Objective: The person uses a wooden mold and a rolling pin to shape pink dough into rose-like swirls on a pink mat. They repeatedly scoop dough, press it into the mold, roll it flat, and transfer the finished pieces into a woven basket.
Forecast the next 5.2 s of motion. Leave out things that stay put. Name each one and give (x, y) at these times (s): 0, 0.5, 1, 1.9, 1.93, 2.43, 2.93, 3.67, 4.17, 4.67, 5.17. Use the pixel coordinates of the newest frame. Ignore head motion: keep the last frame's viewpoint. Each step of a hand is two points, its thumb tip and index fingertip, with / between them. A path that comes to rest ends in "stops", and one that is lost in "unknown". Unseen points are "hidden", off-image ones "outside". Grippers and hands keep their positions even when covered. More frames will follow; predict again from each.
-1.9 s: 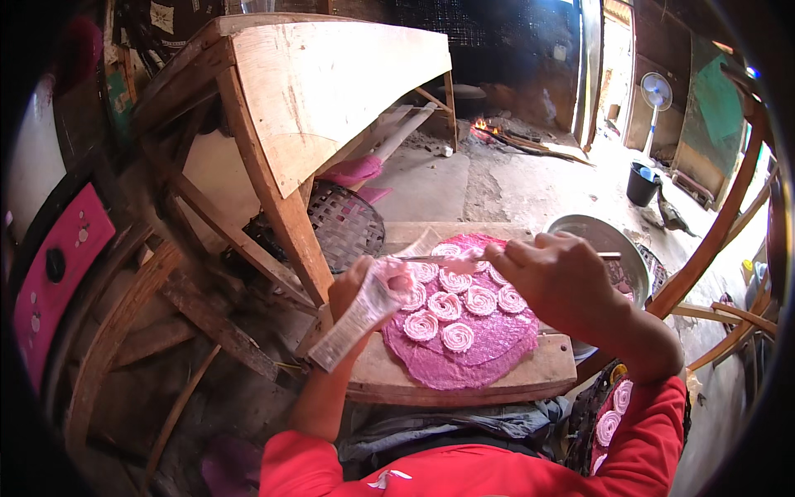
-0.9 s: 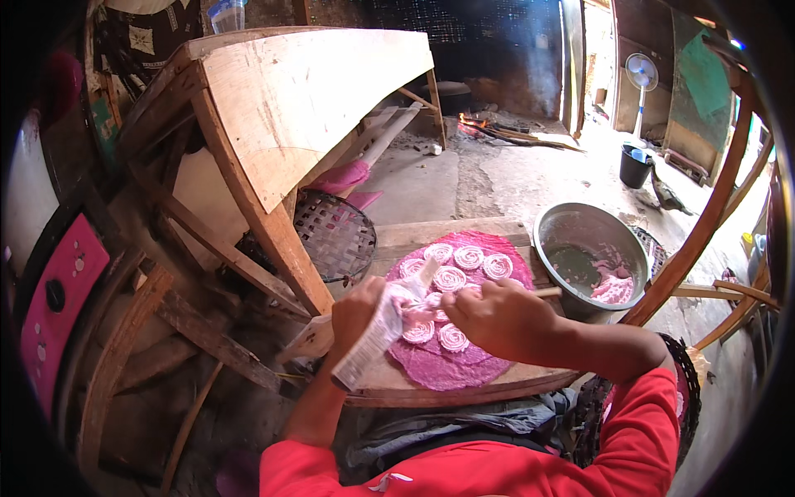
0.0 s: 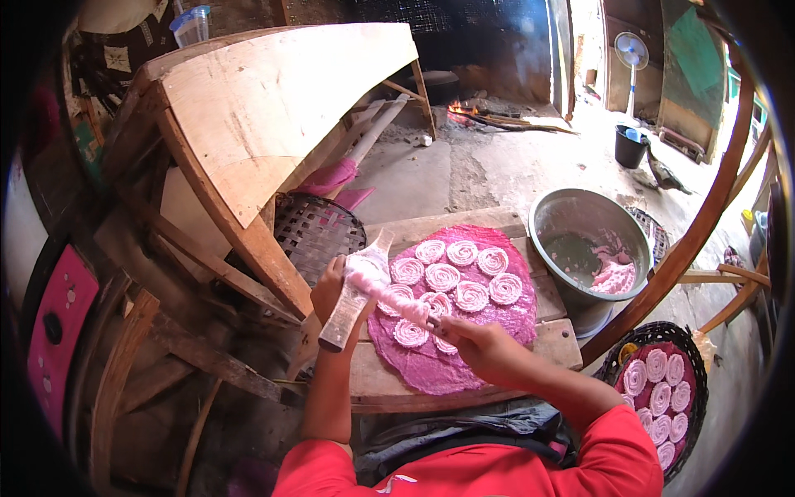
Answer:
wooden press mold with orange tube: (361, 278) (227, 316) (370, 329) (464, 378) (462, 371) (494, 322) (476, 328) (541, 289) (496, 283) (509, 281) (510, 308)
wooden plunger with white piston: (307, 342) (307, 342) (484, 314) (375, 318) (372, 314) (404, 303) (405, 304) (483, 273) (470, 270) (487, 267) (478, 279)
thin wooden-handled spatula: (420, 316) (610, 276) (620, 288) stops
left hand: (372, 275)/(353, 267) (250, 324)/(251, 317) (400, 327)/(396, 310) (491, 405)/(496, 390) (488, 400)/(493, 386) (441, 194)/(488, 188) (423, 234)/(454, 226) (433, 235)/(466, 253) (456, 284)/(462, 289) (438, 338)/(440, 326) (403, 251)/(435, 228)
right hand: (459, 343)/(441, 325) (577, 271)/(578, 265) (530, 310)/(492, 333) (524, 364)/(496, 346) (540, 339)/(499, 352) (584, 320)/(508, 358) (536, 331)/(504, 355) (600, 315)/(560, 306) (549, 308)/(525, 303) (559, 311)/(536, 300) (582, 347)/(545, 332)

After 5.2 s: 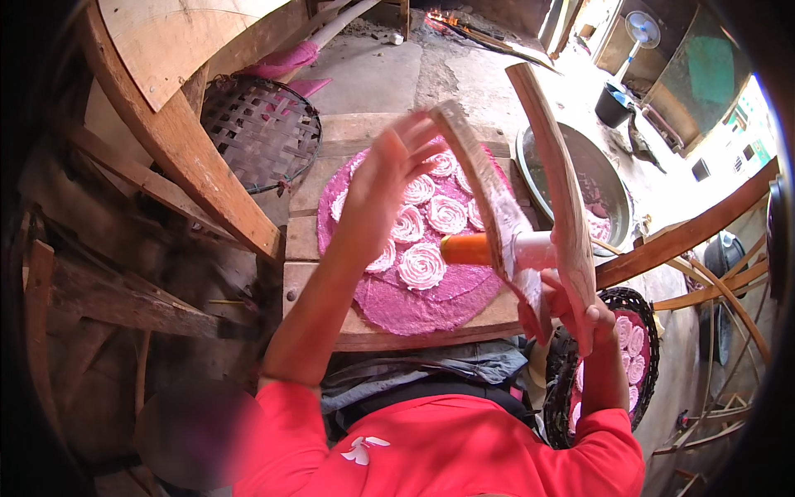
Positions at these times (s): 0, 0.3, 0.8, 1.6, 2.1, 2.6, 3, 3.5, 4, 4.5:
wooden press mold with orange tube: (507, 244) (519, 233) (500, 224) (498, 237) (524, 242) (513, 247) (484, 171) (453, 107) (478, 113) (483, 120)
wooden plunger with white piston: (570, 230) (570, 209) (523, 193) (524, 215) (541, 212) (491, 193) (378, 341) (438, 118) (461, 115) (461, 115)
left hand: (399, 149)/(438, 125) (434, 73)/(513, 83) (405, 115)/(441, 112) (409, 111)/(438, 110) (440, 124)/(445, 126) (352, 92)/(358, 103) (196, 217)/(223, 277) (278, 245)/(277, 230) (300, 245)/(293, 232) (317, 251)/(315, 245)
right hand: (591, 312)/(538, 279) (604, 237)/(532, 270) (559, 219)/(543, 259) (560, 239)/(553, 284) (570, 233)/(525, 234) (478, 235)/(473, 219) (458, 303)/(435, 273) (458, 160)/(481, 123) (480, 147)/(493, 129) (567, 205)/(566, 205)

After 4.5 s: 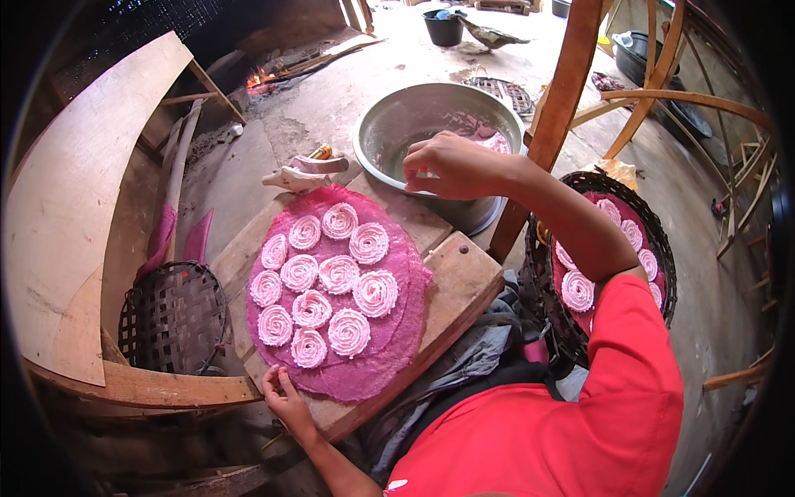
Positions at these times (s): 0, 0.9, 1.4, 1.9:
small yellow cap: (609, 394) (609, 394) (567, 373) (595, 357)
left hand: (279, 372)/(277, 368) (265, 358)/(259, 350) (275, 364)/(267, 356) (295, 374)/(285, 365)
right hand: (411, 188)/(415, 185) (608, 389)/(614, 378) (559, 379)/(561, 369) (593, 358)/(598, 354)

